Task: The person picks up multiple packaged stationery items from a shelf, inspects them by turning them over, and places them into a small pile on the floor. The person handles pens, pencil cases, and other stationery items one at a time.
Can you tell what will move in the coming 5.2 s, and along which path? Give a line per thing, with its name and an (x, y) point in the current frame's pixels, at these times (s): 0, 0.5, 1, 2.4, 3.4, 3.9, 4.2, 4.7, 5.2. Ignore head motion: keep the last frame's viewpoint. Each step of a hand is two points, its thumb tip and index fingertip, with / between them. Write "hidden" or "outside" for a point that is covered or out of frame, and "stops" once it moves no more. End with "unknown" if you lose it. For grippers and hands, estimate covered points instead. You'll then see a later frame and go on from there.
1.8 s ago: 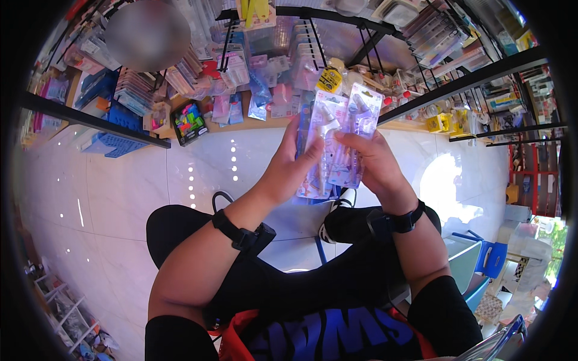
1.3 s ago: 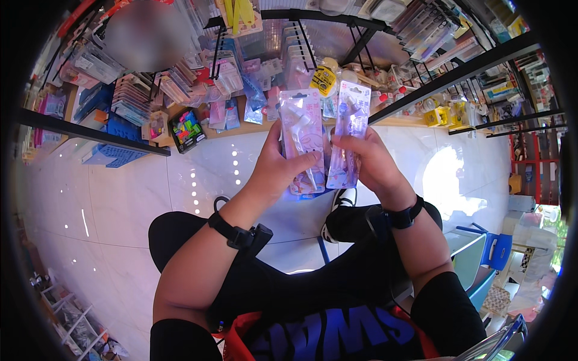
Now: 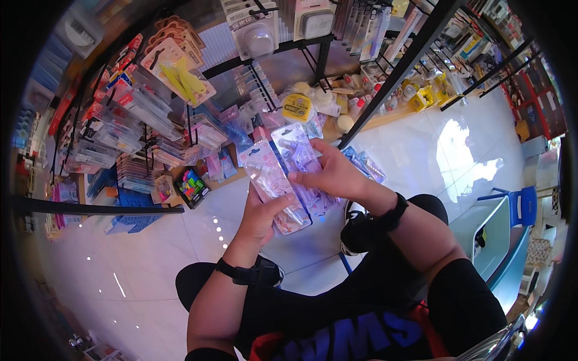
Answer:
lilac carded pen pack: (303, 168) (320, 132) (330, 115) hidden hidden hidden hidden hidden hidden
pale pink carded pen pack: (274, 187) (275, 186) (278, 185) (273, 171) (327, 120) (324, 105) (323, 89) (299, 75) (299, 75)
blue carded pen pack: hidden hidden hidden hidden (275, 180) (277, 178) (278, 172) (285, 168) (290, 169)
left hand: (290, 196)/(275, 165) (287, 193)/(274, 167) (290, 196)/(276, 171) (297, 179)/(279, 156) (289, 179)/(276, 161) (291, 177)/(280, 159) (292, 173)/(280, 156) (299, 169)/(283, 151) (311, 171)/(289, 149)
right hand: (293, 179)/(296, 153) (314, 143)/(323, 124) (321, 119)/(336, 105) (302, 124)/(306, 139) (334, 117)/(336, 111) (331, 100)/(334, 96) (330, 86)/(333, 80) (310, 134)/(315, 141) (302, 143)/(300, 144)

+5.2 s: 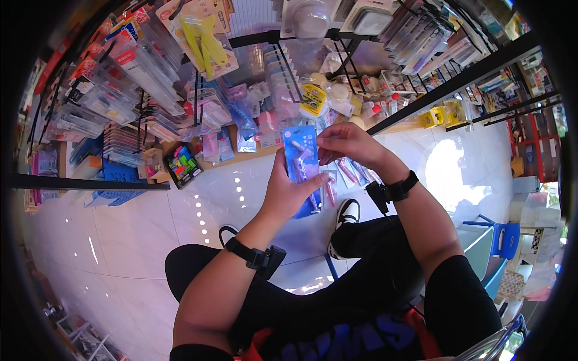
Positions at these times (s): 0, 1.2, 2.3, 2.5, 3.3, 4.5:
blue carded pen pack: (303, 169) (345, 120) (342, 75) (332, 70) (332, 70) hidden
light blue carded pen pack: hidden (296, 173) (292, 165) (288, 167) (345, 119) (329, 83)
left hand: (325, 175)/(303, 147) (305, 171)/(298, 155) (305, 166)/(301, 155) (300, 160)/(298, 151) (309, 179)/(298, 159) (307, 180)/(308, 182)
right hand: (320, 143)/(315, 143) (357, 104)/(356, 105) (349, 90)/(354, 85) (332, 119)/(332, 124) (360, 104)/(362, 107) (343, 137)/(353, 145)

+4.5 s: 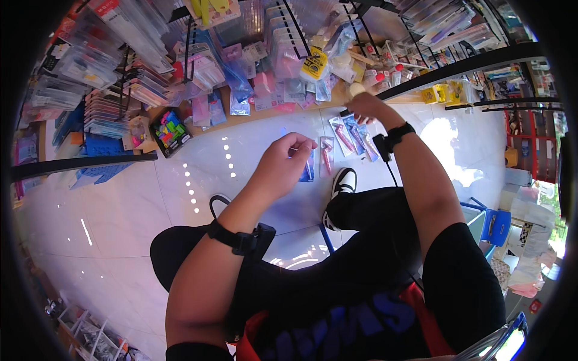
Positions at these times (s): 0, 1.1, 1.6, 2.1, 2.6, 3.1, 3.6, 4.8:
purple carded pen pack: (367, 143) (362, 141) (352, 137) (343, 140) (340, 137) (344, 140) (302, 142) (366, 88)
blue carded pen pack: (355, 135) (355, 135) (349, 132) (342, 134) (343, 129) (344, 137) (278, 174) (301, 163)
pink carded pen pack: (343, 136) (343, 136) (343, 136) (337, 133) (336, 132) (341, 141) (244, 153) (268, 153)
left hand: (311, 146)/(311, 148) (302, 152)/(299, 155) (302, 153)/(300, 154) (302, 156)/(299, 156) (300, 158)/(298, 158) (292, 155)/(285, 147) (275, 118)/(294, 120) (295, 132)/(295, 125)
right hand: (346, 104)/(355, 113) (357, 142)/(367, 142) (348, 144)/(363, 138) (336, 146)/(347, 137) (333, 142)/(347, 138) (337, 145)/(344, 140) (287, 149)/(279, 123) (351, 88)/(351, 81)

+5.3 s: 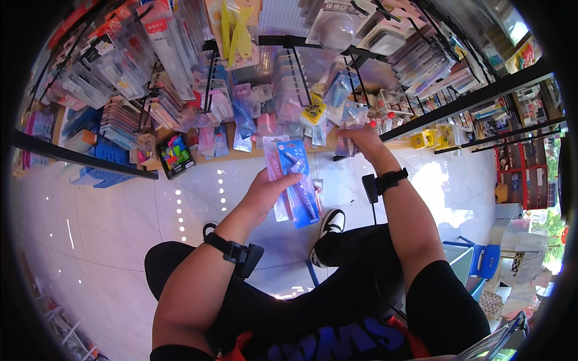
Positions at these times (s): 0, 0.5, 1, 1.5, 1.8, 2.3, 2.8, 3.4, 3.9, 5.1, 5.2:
purple carded pen pack: (351, 127) (347, 125) (343, 118) (341, 106) (338, 94) (338, 94) hidden hidden hidden hidden hidden
blue carded pen pack: (298, 183) (295, 177) (289, 171) (289, 171) (297, 175) (329, 150) (347, 130) (345, 98) (338, 97) stops
pink carded pen pack: (275, 175) (277, 172) (275, 170) (276, 168) (276, 167) (281, 169) (280, 171) (282, 170) (297, 175) (345, 128) (344, 128)
left hand: (299, 176)/(299, 168) (300, 175)/(301, 168) (298, 173)/(299, 167) (301, 174)/(299, 166) (302, 172)/(300, 158) (297, 167)/(295, 164) (293, 170)/(292, 165) (292, 174)/(289, 161) (300, 160)/(308, 166) (290, 163)/(297, 176) (290, 164)/(297, 178)
right hand: (339, 133)/(341, 129) (337, 133)/(336, 125) (339, 123)/(338, 115) (340, 118)/(348, 118) (318, 141)/(313, 148) (342, 130)/(341, 127) (363, 115)/(365, 113) (352, 108)/(357, 104) (312, 146)/(307, 149) (362, 112)/(360, 115) (360, 112)/(359, 115)

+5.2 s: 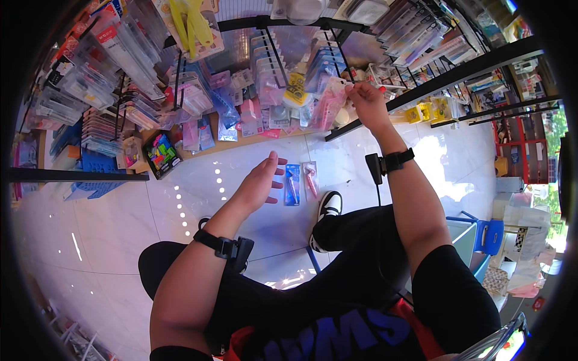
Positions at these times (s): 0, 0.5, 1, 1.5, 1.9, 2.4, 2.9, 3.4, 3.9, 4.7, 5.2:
pink carded pen pack: (330, 106) (322, 85) (325, 81) (325, 81) (325, 81) (325, 81) (325, 81) (325, 81) (325, 81) (325, 81) hidden
pink carded pen pack: (310, 180) (310, 180) (310, 180) (308, 175) (295, 177) (268, 171) (278, 147) (344, 123) (343, 102) (335, 95) (329, 85)
dark blue carded pen pack: (292, 184) (292, 184) (292, 184) (292, 184) (285, 175) (258, 177) (264, 176) (265, 181) (269, 179) (266, 177) (264, 172)
left hand: (274, 151)/(285, 164) (280, 154)/(290, 168) (275, 164)/(279, 166) (279, 182)/(276, 180) (282, 183)/(280, 181) (262, 174)/(234, 158) (260, 147)/(267, 146) (260, 154)/(265, 156) (265, 155)/(269, 158) (268, 156)/(271, 159) (277, 155)/(278, 156)
right hand: (348, 88)/(347, 92) (340, 70)/(342, 71) (321, 150)/(325, 150) (309, 184)/(321, 181) (286, 193)/(304, 188) (264, 182)/(263, 181) (278, 166)/(295, 124) (329, 123)/(346, 98) (332, 113)/(353, 90) (322, 106)/(348, 91) (319, 98)/(341, 88)

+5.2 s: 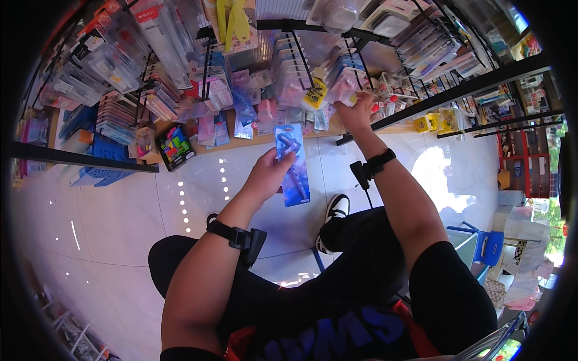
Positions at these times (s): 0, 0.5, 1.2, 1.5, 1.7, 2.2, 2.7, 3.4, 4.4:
dark blue carded pen pack: (293, 165) (318, 160) (351, 106) (347, 93) (342, 85) stops
pink-purple carded pen pack: (291, 90) (291, 90) (291, 90) (291, 90) (291, 90) (287, 90) (287, 114) (274, 142) (282, 144)
left hand: (294, 154)/(294, 155) (311, 153)/(307, 149) (303, 169)/(303, 165) (302, 168)/(301, 163) (298, 165)/(297, 158) (304, 151)/(299, 141) (286, 141)/(264, 117) (280, 141)/(275, 134) (261, 124)/(275, 127)
right hand: (334, 103)/(355, 94) (324, 128)/(319, 129) (359, 88)/(361, 91) (353, 96)/(358, 95) (327, 110)/(330, 108) (294, 91)/(310, 76) (299, 105)/(297, 97) (303, 89)/(309, 80) (291, 118)/(290, 115)

